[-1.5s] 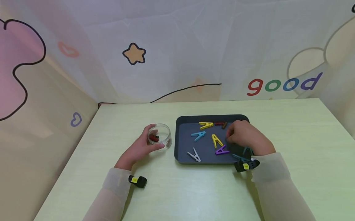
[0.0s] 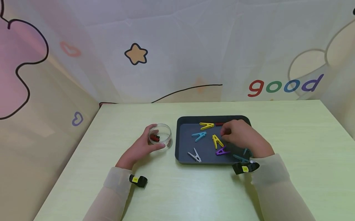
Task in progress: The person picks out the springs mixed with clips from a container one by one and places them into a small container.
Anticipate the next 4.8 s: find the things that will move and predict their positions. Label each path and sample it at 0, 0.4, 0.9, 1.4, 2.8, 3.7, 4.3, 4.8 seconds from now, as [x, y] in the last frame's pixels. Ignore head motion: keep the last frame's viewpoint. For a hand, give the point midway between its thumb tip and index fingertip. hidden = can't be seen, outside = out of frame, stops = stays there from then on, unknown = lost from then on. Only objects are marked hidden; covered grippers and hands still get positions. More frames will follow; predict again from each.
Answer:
right hand: [220, 136] [218, 134] [216, 130] [213, 131] [208, 131] [206, 130] [202, 134] [199, 135]

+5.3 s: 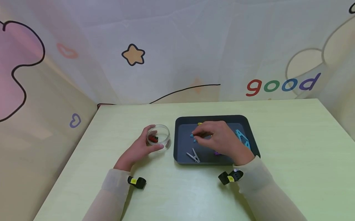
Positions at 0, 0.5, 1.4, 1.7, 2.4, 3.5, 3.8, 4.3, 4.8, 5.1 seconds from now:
right hand: [195, 136] [193, 135] [188, 134] [187, 134] [185, 133] [180, 131] [178, 129] [177, 129] [177, 131] [175, 132]

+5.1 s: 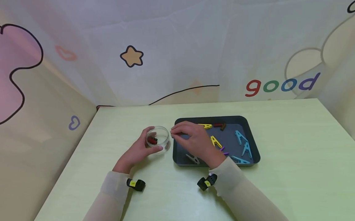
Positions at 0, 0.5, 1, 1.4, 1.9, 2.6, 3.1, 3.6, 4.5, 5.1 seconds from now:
right hand: [174, 133] [172, 134] [171, 136] [170, 137] [170, 138] stops

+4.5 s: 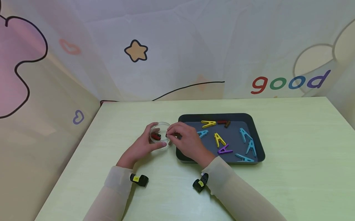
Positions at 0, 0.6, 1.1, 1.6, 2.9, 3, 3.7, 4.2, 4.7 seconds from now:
right hand: [170, 134] [171, 134] [171, 135] [172, 133] [185, 119] [186, 119] [195, 112] [200, 110] [206, 109]

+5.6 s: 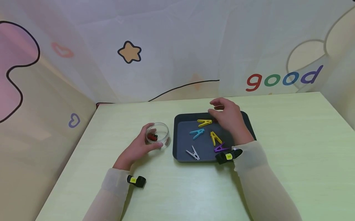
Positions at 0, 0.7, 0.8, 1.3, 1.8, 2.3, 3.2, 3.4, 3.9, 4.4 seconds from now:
right hand: [209, 107] [214, 109] [215, 109] [216, 112] [215, 115] [213, 117] [213, 121] stops

